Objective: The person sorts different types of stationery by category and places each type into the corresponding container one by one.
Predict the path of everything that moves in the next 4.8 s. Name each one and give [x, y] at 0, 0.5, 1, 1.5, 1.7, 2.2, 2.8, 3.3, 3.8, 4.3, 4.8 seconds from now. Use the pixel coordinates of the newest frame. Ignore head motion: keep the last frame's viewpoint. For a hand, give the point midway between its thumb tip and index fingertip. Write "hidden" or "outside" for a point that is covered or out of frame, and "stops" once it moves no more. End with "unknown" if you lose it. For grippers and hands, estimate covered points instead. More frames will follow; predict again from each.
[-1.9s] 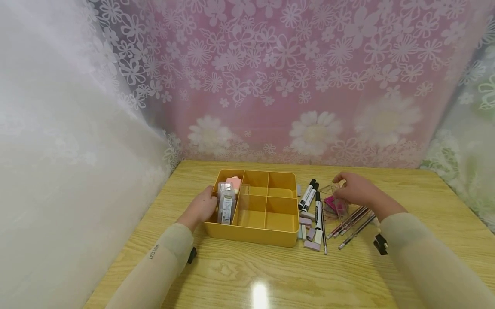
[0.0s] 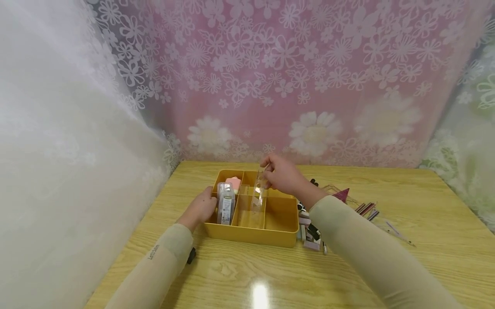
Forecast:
long clear plastic ruler: [258, 191] [254, 207] stops
clear plastic set square: [330, 191] [330, 191] [330, 191] [330, 191] [330, 191] [330, 191] [330, 191] [331, 191] [331, 191] [338, 187] [333, 177]
right hand: [267, 171] [261, 185] [261, 185] [282, 176] [296, 175] [328, 184] [345, 194] [351, 196] [354, 193] [352, 181] [342, 165]

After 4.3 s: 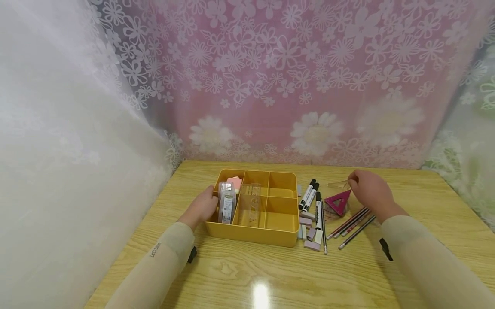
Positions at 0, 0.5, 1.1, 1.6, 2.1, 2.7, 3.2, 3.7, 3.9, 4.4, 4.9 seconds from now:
clear plastic set square: [339, 187] [334, 178] [307, 179] [275, 192] [254, 204] [252, 212] stops
right hand: [353, 182] [343, 165] [315, 165] [282, 178] [264, 193] [265, 210] [266, 206] [280, 196] [289, 193] [319, 189] [344, 195]

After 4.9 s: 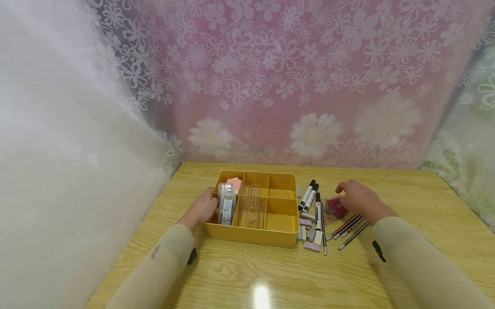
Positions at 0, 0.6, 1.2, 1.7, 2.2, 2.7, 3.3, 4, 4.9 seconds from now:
grey translucent protractor: [333, 209] [333, 209] [334, 206] [331, 206] [329, 203] [330, 202] [335, 208] [317, 183] [259, 193]
right hand: [344, 196] [349, 200] [342, 199] [335, 203] [330, 204] [331, 193] [340, 192] [330, 177] [275, 185]

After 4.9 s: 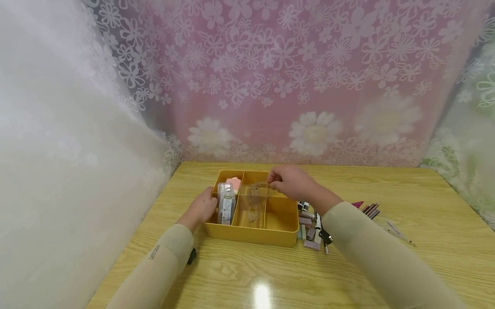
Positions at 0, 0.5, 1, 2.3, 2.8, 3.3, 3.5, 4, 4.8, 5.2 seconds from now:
grey translucent protractor: [259, 192] [251, 199] [251, 208] stops
magenta set square: [357, 205] [357, 205] [357, 205] [357, 205] [357, 205] [342, 214] stops
right hand: [275, 184] [263, 186] [262, 188] [328, 193] [345, 207] [352, 207] [353, 210] [355, 210] [362, 206] [359, 199]

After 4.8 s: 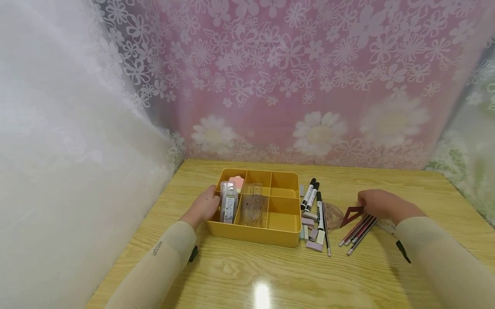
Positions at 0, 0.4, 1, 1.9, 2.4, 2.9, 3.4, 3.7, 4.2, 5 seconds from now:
magenta set square: [351, 215] [348, 213] [336, 202] [281, 190] [257, 203] [252, 205] [249, 213] stops
right hand: [366, 209] [363, 201] [347, 188] [291, 165] [259, 177] [249, 178] [252, 190] [263, 185] [291, 184] [330, 199]

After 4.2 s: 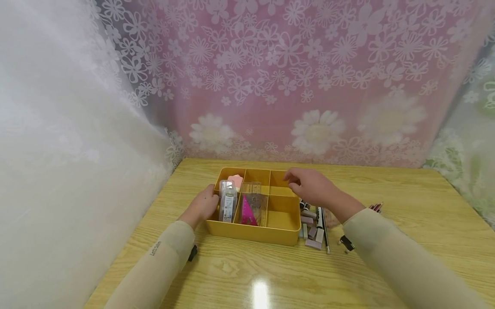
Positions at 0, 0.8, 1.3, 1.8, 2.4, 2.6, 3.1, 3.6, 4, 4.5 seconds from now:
yellowish clear protractor: [331, 216] [331, 216] [333, 213] [334, 211] [335, 191] [331, 184] [288, 176] [258, 183] [254, 195] [254, 210]
right hand: [291, 183] [328, 197] [332, 214] [333, 214] [340, 191] [336, 181] [296, 171] [264, 178] [260, 185] [264, 185]

